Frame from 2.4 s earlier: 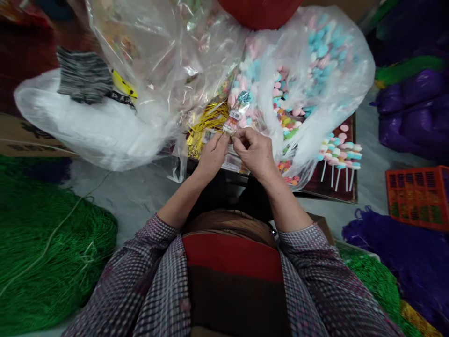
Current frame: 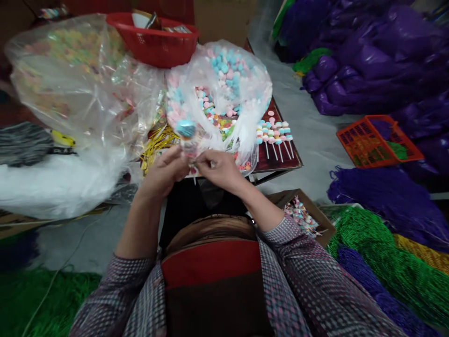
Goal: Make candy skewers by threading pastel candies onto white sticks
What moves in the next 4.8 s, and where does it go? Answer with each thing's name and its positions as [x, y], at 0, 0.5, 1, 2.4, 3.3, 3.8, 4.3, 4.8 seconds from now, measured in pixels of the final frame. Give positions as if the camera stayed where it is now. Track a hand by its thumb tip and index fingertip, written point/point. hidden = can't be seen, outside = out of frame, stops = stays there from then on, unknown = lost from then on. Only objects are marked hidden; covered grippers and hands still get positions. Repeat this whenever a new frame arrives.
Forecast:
wrapped pastel candy skewer: [187, 140] [227, 174] hidden hidden hidden hidden hidden hidden
clear printed candy wrapper: hidden [174, 157] [183, 156] [210, 164] [229, 164] [212, 152] [213, 149] [209, 153]
pastel candy skewer on white stick: [287, 133] [287, 133] [287, 133] [287, 133] [287, 133] [287, 133] [289, 132] [276, 139]
left hand: [191, 154]/[189, 165] [230, 191]/[234, 202] [186, 153]/[185, 152] [208, 161]/[199, 172] [220, 165]/[214, 176] [210, 154]/[205, 162] [207, 152]/[201, 158] [199, 157]/[197, 163]
right hand: [197, 162]/[198, 168] [231, 168]/[232, 172] [291, 202]/[295, 203] [224, 160]/[230, 171] [239, 158]/[242, 177] [289, 137]/[282, 142] [293, 146]/[291, 148] [277, 157]/[275, 157]

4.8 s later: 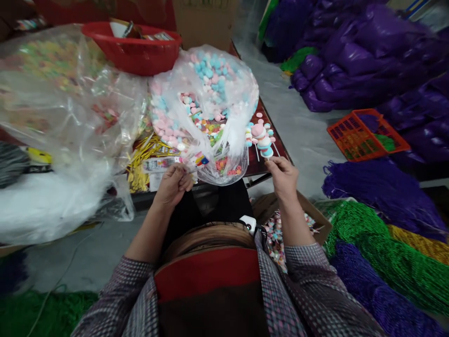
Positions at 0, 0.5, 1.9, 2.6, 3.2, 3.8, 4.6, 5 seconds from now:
clear printed candy wrapper: [193, 164] [182, 171] [192, 179] [203, 181] [201, 179] [183, 176] [191, 177] [191, 178]
pastel candy skewer on white stick: [264, 143] [234, 166] [232, 176] [208, 136] [221, 137] [227, 170] stops
left hand: [183, 168]/[184, 173] [171, 173]/[176, 179] [185, 180]/[190, 179] [192, 180]/[196, 179] [190, 174]/[193, 173] [176, 177]/[175, 183] [183, 179]/[186, 179] [184, 180]/[187, 179]
right hand: [266, 161]/[264, 161] [247, 174]/[246, 175] [256, 176]/[256, 175] [228, 165]/[226, 166] [225, 172]/[224, 172] [251, 178]/[250, 178] [257, 177]/[257, 179] [258, 177]/[257, 179]

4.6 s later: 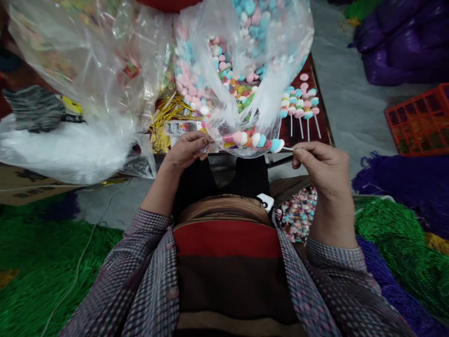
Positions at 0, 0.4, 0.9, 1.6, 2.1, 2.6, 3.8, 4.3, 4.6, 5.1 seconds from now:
clear printed candy wrapper: [214, 140] [214, 141] [211, 144] [204, 108] [194, 87] [200, 96] [204, 106] [181, 102] [176, 103] [197, 99]
pastel candy skewer on white stick: [258, 140] [257, 141] [243, 155] [236, 135] [229, 140] [230, 142] [226, 141] [215, 141] [214, 135] [211, 125]
left hand: [207, 140]/[209, 143] [208, 141]/[209, 143] [219, 141]/[221, 143] [229, 126]/[229, 128] [243, 113]/[237, 129] [213, 103]/[219, 87] [239, 120]/[233, 131] [199, 108]/[206, 111] [200, 105]/[209, 116] [228, 114]/[225, 130]
right hand: [293, 149]/[290, 152] [292, 150]/[289, 153] [272, 158]/[273, 161] [253, 158]/[249, 161] [245, 164]/[239, 167] [251, 169]/[243, 172] [244, 159]/[239, 165] [239, 157]/[235, 160] [237, 149]/[232, 160] [231, 160]/[224, 163]

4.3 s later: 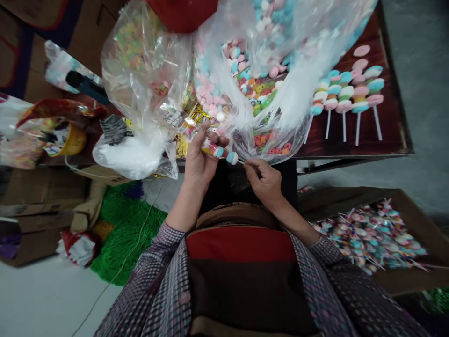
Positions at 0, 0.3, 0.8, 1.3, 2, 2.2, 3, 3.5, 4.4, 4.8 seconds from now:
clear printed candy wrapper: [184, 120] [177, 123] [193, 117] [190, 137] [194, 144] [195, 141] [216, 125] [224, 121] [227, 126] [229, 126]
pastel candy skewer on white stick: [218, 151] [215, 146] [211, 137] [201, 146] [198, 147] [197, 143] [216, 126] [224, 121] [227, 127] [229, 128]
left hand: [200, 122]/[209, 123] [197, 121]/[209, 129] [222, 128]/[223, 142] [194, 121]/[203, 120] [181, 116]/[191, 120] [190, 119]/[202, 128] [226, 148]/[223, 148] [230, 149]/[228, 142] [229, 148]/[228, 153] [231, 151]/[226, 157]
right hand: [245, 166]/[243, 168] [241, 158]/[238, 168] [232, 170]/[229, 171] [227, 173]/[225, 174] [227, 169]/[231, 168] [225, 164]/[226, 172] [234, 156]/[233, 149] [231, 162]/[231, 145] [232, 151]/[227, 148] [235, 150]/[231, 149]

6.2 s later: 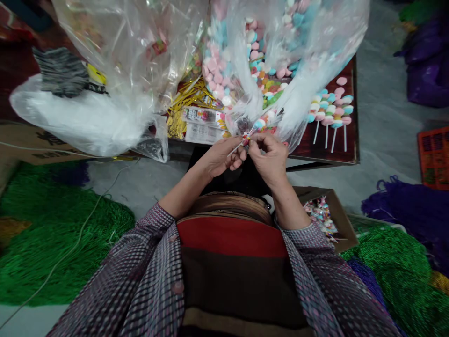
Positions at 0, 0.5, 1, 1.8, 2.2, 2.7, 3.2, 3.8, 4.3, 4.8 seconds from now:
clear printed candy wrapper: [260, 124] [264, 127] [266, 116] [258, 113] [248, 119] [247, 120] [244, 117] [220, 123] [227, 114] [247, 106]
pastel candy skewer on white stick: [260, 124] [263, 128] [264, 121] [255, 119] [247, 122] [246, 122] [244, 119] [222, 127] [227, 115] [247, 106]
left hand: [246, 135]/[246, 146] [244, 138]/[244, 143] [249, 141]/[247, 129] [248, 140]/[250, 134] [242, 145]/[241, 139] [240, 146]/[239, 139] [238, 142]/[238, 139] [219, 109]/[230, 113] [241, 130]/[248, 129] [249, 141]/[242, 139]
right hand: [253, 141]/[248, 144] [248, 146]/[244, 149] [257, 131]/[245, 126] [252, 132]/[256, 128] [247, 141]/[242, 140] [249, 140]/[242, 140] [244, 143]/[241, 145] [238, 150]/[232, 147] [237, 146]/[234, 161] [249, 145]/[243, 157]

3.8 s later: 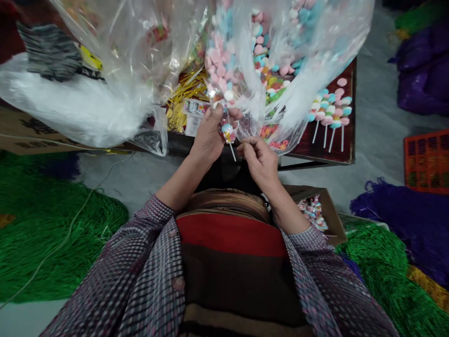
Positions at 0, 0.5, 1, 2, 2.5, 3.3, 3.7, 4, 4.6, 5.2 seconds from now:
clear printed candy wrapper: [222, 117] [231, 107] [252, 101] [241, 100] [231, 111] [232, 111] [230, 111] [223, 120] [218, 124] [224, 130]
pastel candy skewer on white stick: [224, 122] [231, 108] [252, 101] [244, 106] [233, 113] [232, 113] [231, 113] [228, 126] [223, 132] [226, 138]
left hand: [222, 103]/[232, 107] [244, 125]/[250, 125] [251, 137]/[244, 134] [247, 134]/[246, 123] [237, 132]/[234, 132] [234, 134]/[234, 139] [236, 133]/[234, 137] [228, 109]/[235, 114] [200, 80]/[215, 77] [215, 101]/[226, 97]
right hand: [240, 146]/[234, 142] [239, 141]/[236, 156] [252, 140]/[245, 153] [257, 139]/[249, 129] [244, 139]/[241, 130] [240, 131]/[239, 123] [245, 129]/[238, 122] [247, 129]/[238, 124] [229, 148]/[229, 139] [224, 148]/[227, 138]

